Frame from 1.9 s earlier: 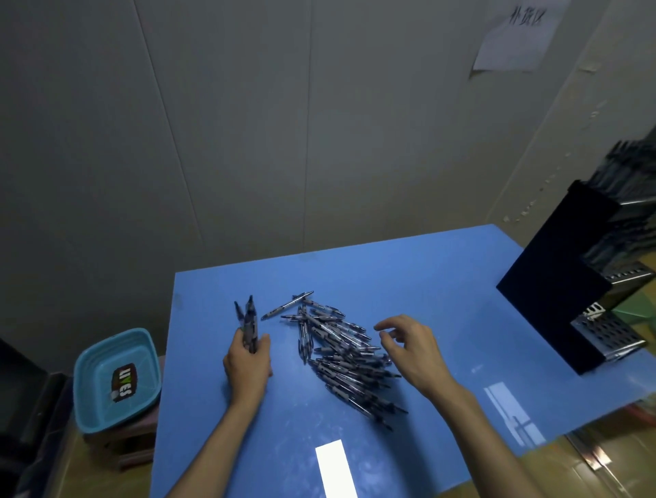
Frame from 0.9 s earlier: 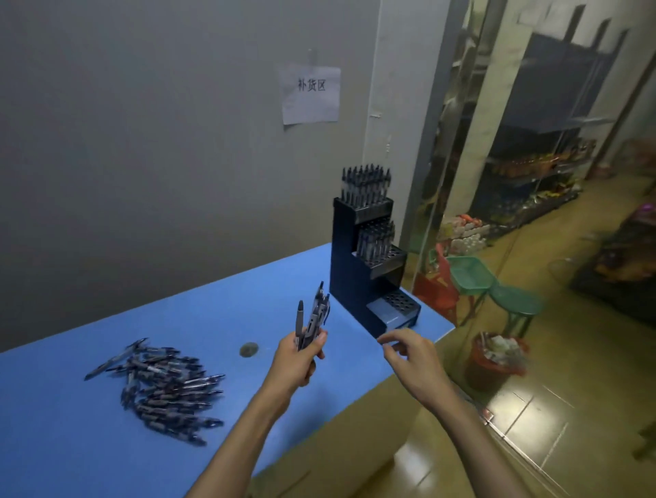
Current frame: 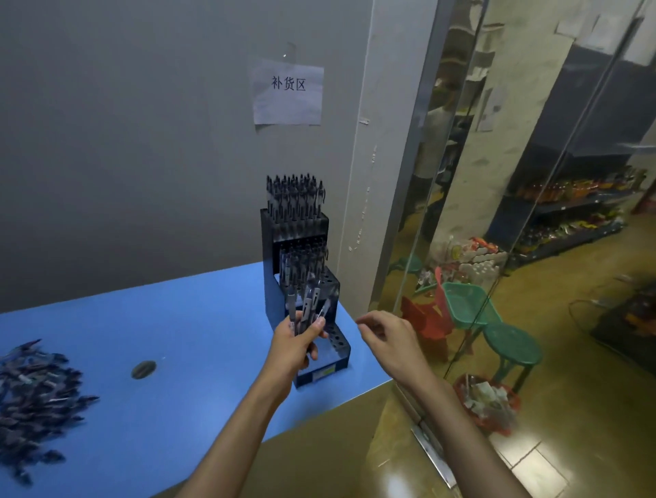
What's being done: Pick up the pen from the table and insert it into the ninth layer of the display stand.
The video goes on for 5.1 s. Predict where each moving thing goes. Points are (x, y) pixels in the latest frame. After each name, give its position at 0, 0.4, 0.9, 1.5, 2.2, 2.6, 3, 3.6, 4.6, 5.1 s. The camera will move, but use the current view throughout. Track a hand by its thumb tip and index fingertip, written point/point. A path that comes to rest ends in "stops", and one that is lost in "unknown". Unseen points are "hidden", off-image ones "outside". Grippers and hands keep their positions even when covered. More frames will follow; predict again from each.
bunch of black pens: (306, 308) (310, 285) (279, 274) (258, 274) (265, 271) (268, 275) (273, 277) (239, 295) (245, 285) (248, 278)
black gel pen: hidden (337, 287) (338, 245) (332, 250) (331, 264) hidden hidden hidden hidden hidden
black gel pen: hidden hidden hidden hidden hidden hidden (295, 261) (300, 253) (292, 280) (297, 274)
left hand: (321, 318)/(319, 327) (330, 294)/(329, 295) (296, 278)/(294, 290) (270, 276)/(267, 281) (276, 274)/(279, 277) (280, 274)/(278, 283) (291, 277)/(290, 284) (252, 296)/(253, 303) (256, 283)/(260, 285) (264, 282)/(264, 280)
right hand: (362, 325)/(356, 320) (344, 280)/(340, 282) (347, 235)/(343, 236) (336, 236)/(332, 242) (331, 257)/(329, 262) (329, 252)/(332, 261) (298, 248)/(298, 250) (308, 232)/(305, 229) (293, 266)/(290, 268) (291, 258)/(287, 251)

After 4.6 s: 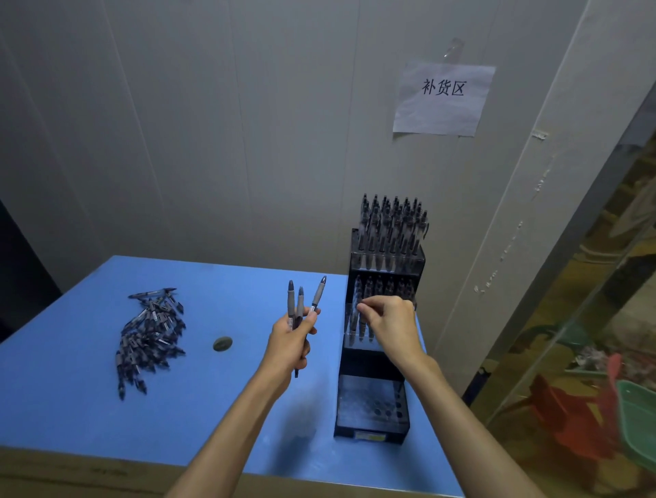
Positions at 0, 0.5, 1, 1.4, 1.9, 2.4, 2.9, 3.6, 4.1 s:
bunch of black pens: (301, 308) (305, 303) (309, 300) (286, 298) (293, 302) (301, 301) (301, 300) hidden hidden
black gel pen: hidden hidden (345, 312) (367, 288) (371, 310) (366, 316) (364, 325) hidden hidden
left hand: (312, 311)/(317, 314) (319, 313)/(322, 310) (332, 308)/(336, 314) (302, 298)/(307, 316) (302, 307)/(315, 311) (312, 312)/(312, 320) (312, 312)/(313, 318) (344, 319)/(340, 318) (336, 308)/(343, 316)
right hand: (361, 305)/(358, 304) (354, 297)/(352, 287) (340, 316)/(338, 305) (365, 302)/(369, 292) (365, 308)/(373, 311) (362, 311)/(368, 311) (359, 326)/(366, 329) (352, 310)/(350, 296) (358, 317)/(357, 313)

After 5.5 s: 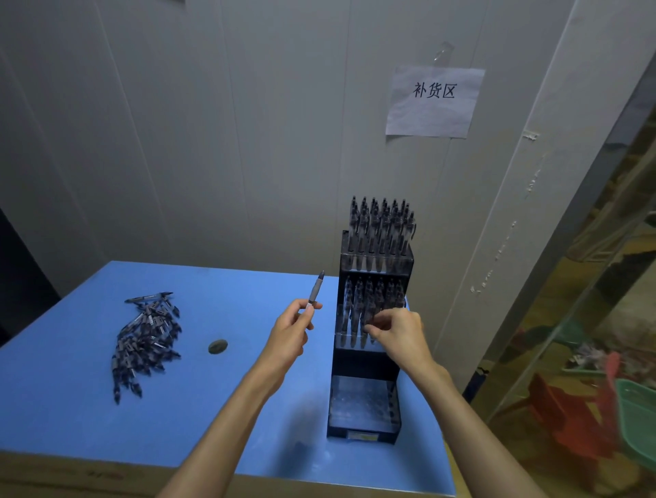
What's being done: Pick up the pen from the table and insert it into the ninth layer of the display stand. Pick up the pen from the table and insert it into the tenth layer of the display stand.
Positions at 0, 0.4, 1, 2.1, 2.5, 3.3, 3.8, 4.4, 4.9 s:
black gel pen: (314, 296) (340, 303) (350, 298) (376, 326) hidden hidden hidden hidden hidden
left hand: (309, 305)/(321, 308) (337, 310)/(339, 307) (337, 310)/(334, 300) (323, 328)/(323, 318) (318, 330)/(316, 318) (107, 400)/(112, 379) (34, 417)/(49, 398) (85, 382)/(106, 355) (107, 384)/(123, 361)
right hand: (366, 324)/(370, 322) (359, 297)/(359, 284) (365, 309)/(365, 305) (376, 326)/(383, 319) (368, 320)/(368, 319) (181, 374)/(182, 359) (122, 386)/(131, 376) (146, 365)/(146, 357) (169, 368)/(172, 361)

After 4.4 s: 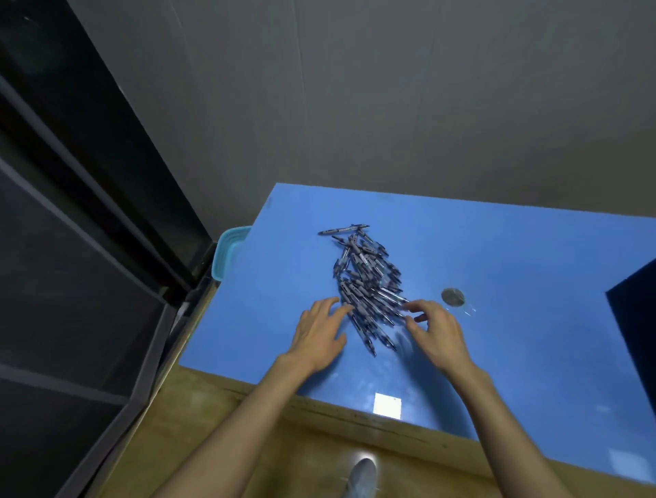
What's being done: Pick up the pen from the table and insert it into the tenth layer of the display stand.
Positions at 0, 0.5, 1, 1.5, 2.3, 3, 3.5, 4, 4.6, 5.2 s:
bunch of black pens: hidden (363, 322) (361, 324) (360, 328) (342, 325) (298, 264) (303, 264) (309, 260) (306, 246) (315, 251)
left hand: (341, 332)/(349, 302) (348, 330)/(357, 307) (351, 326)/(362, 303) (352, 328)/(362, 302) (331, 327)/(335, 319) (302, 259)/(301, 264) (309, 255)/(308, 272) (317, 258)/(304, 265) (309, 243)/(307, 253) (321, 255)/(311, 262)
right hand: (408, 321)/(403, 311) (429, 325)/(425, 315) (414, 326)/(414, 317) (419, 333)/(421, 324) (408, 325)/(409, 319) (374, 292)/(372, 286) (388, 304)/(385, 298) (386, 292)/(383, 287) (388, 295)/(386, 291) (388, 298)/(386, 294)

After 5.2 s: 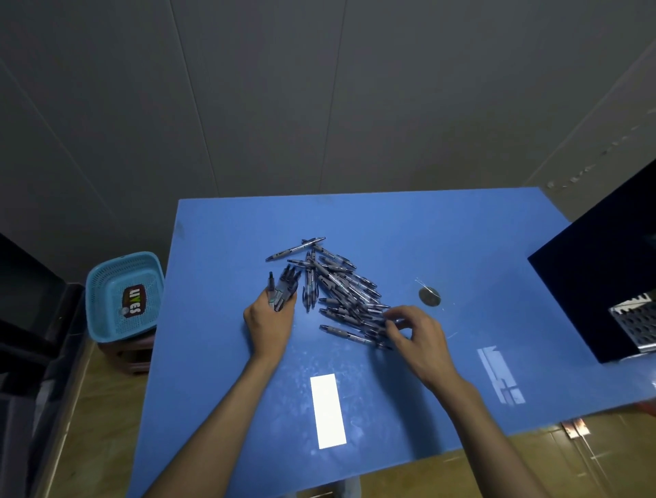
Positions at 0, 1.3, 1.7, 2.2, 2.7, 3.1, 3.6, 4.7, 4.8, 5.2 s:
bunch of black pens: (284, 289) outside outside outside outside outside outside outside outside outside
left hand: (293, 291)/(284, 305) outside outside outside outside outside outside outside outside outside
right hand: (390, 324)/(385, 319) outside outside outside outside outside outside outside outside outside

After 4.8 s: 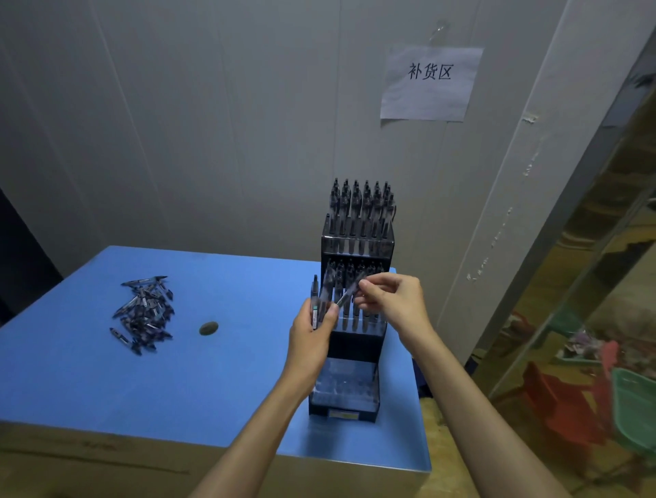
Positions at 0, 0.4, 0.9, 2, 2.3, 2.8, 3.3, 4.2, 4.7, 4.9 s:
bunch of black pens: (321, 300) (299, 300) (298, 297) (295, 319) (273, 326) (267, 326) (280, 328) (284, 328) (277, 326) (279, 325)
black gel pen: (351, 291) (384, 285) (380, 296) hidden hidden hidden hidden hidden hidden hidden
black gel pen: hidden hidden hidden (322, 320) (332, 322) (321, 340) (318, 356) stops
black gel pen: hidden hidden hidden hidden hidden hidden hidden (329, 331) (334, 343) (332, 345)
left hand: (335, 303)/(336, 299) (308, 303)/(313, 313) (307, 301)/(305, 311) (309, 323)/(316, 335) (279, 332)/(283, 349) (271, 335)/(282, 336) (286, 335)/(291, 340) (289, 335)/(294, 341) (283, 332)/(288, 335) (284, 334)/(290, 334)
right hand: (362, 284)/(362, 285) (397, 270)/(394, 266) (389, 281)/(387, 276) (334, 310)/(335, 306) (347, 309)/(347, 302) (330, 332)/(330, 326) (326, 340)/(327, 338) (349, 313)/(350, 311) (340, 335)/(341, 329) (338, 338)/(338, 334)

